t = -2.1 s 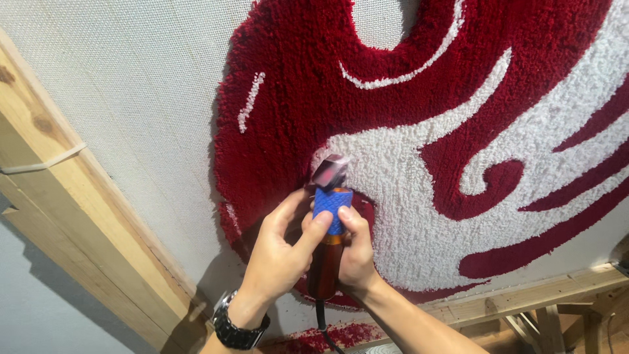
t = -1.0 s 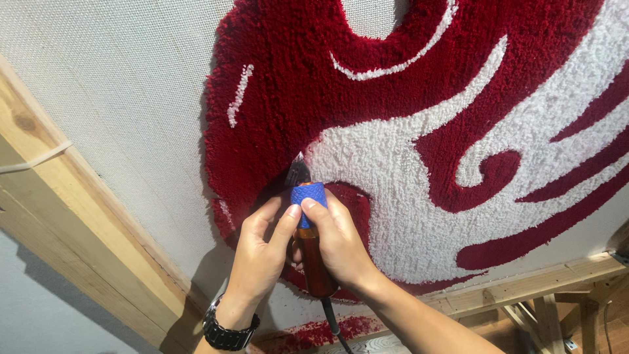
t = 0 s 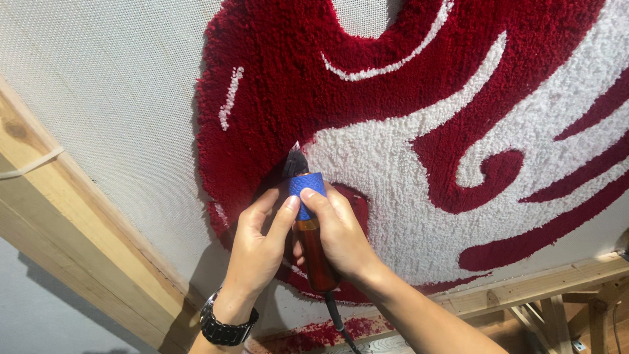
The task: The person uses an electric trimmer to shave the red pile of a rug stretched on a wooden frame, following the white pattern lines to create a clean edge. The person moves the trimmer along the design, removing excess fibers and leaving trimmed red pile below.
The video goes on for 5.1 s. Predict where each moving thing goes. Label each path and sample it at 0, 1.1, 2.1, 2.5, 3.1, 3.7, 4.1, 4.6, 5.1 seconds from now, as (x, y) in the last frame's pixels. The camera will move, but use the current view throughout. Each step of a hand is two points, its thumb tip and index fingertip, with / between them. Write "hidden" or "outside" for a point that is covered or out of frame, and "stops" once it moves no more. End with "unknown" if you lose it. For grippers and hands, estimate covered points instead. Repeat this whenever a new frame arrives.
electric trimmer with blue grip tape: (311, 220) (318, 231) (310, 233) (312, 227) (314, 220) (316, 213) (323, 208) stops
left hand: (296, 201)/(298, 216) (305, 214)/(310, 211) (292, 212)/(306, 215) (293, 205)/(307, 211) (295, 198)/(307, 209) (304, 201)/(301, 181) (314, 204)/(310, 179) (323, 204)/(308, 170) (324, 207)/(304, 172)
right hand: (304, 191)/(300, 202) (318, 208)/(302, 228) (297, 206)/(298, 214) (299, 198)/(298, 206) (303, 191)/(301, 201) (316, 182)/(300, 216) (326, 177)/(314, 236) (334, 172)/(323, 226) (345, 174)/(313, 219)

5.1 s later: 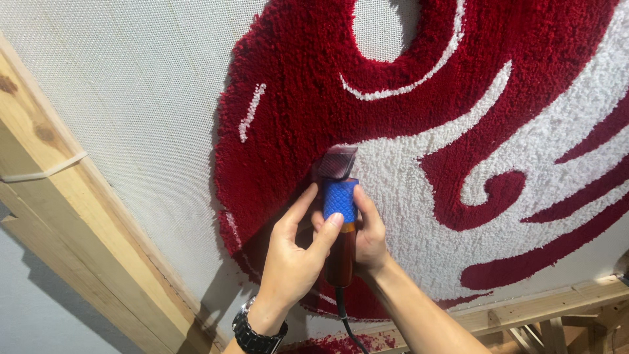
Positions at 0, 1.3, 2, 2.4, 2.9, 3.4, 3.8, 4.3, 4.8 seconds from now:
left hand: (337, 218)/(317, 184) (332, 217)/(321, 187) (336, 213)/(315, 183) (340, 212)/(319, 181) (344, 211)/(323, 179) (348, 210)/(328, 177) (355, 210)/(335, 177) (339, 223)/(317, 192) (337, 214)/(313, 183)
right hand: (356, 187)/(324, 229) (342, 190)/(323, 219) (353, 185)/(327, 208) (357, 185)/(322, 216) (361, 182)/(326, 219) (366, 182)/(328, 225) (372, 184)/(336, 222) (352, 190)/(323, 234) (349, 184)/(324, 219)

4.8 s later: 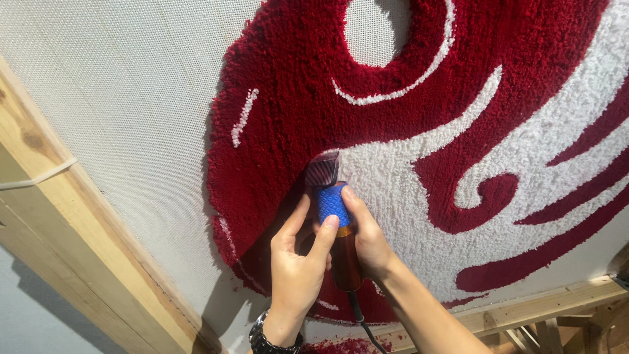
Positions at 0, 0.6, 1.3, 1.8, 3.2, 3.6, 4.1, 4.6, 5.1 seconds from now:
electric trimmer with blue grip tape: (335, 222) (334, 227) (338, 223) (338, 230) (348, 222) (347, 227) (348, 223) stops
left hand: (333, 220)/(309, 189) (330, 228)/(313, 202) (333, 222)/(310, 195) (331, 227)/(318, 200) (339, 218)/(316, 186) (338, 225)/(312, 196) (338, 220)/(313, 188) (346, 217)/(318, 184) (348, 217)/(322, 183)
right hand: (345, 190)/(320, 224) (338, 197)/(324, 230) (344, 190)/(326, 234) (338, 193)/(325, 238) (348, 181)/(336, 236) (345, 187)/(339, 249) (348, 183)/(331, 236) (354, 181)/(333, 236) (359, 183)/(336, 233)

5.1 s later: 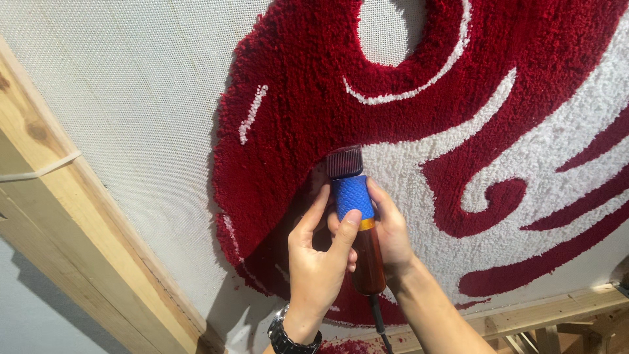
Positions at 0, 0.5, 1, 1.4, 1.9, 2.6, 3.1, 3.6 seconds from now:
left hand: (355, 216)/(329, 182) (357, 215)/(331, 181) (352, 220)/(326, 188) (355, 216)/(331, 182) (357, 215)/(333, 180) (363, 213)/(338, 176) (364, 211)/(342, 174) (362, 226)/(339, 190)
right hand: (366, 182)/(342, 232) (370, 181)/(343, 234) (367, 189)/(335, 238) (370, 184)/(339, 221) (373, 183)/(343, 225) (376, 179)/(348, 219) (380, 175)/(347, 203) (379, 190)/(348, 246)

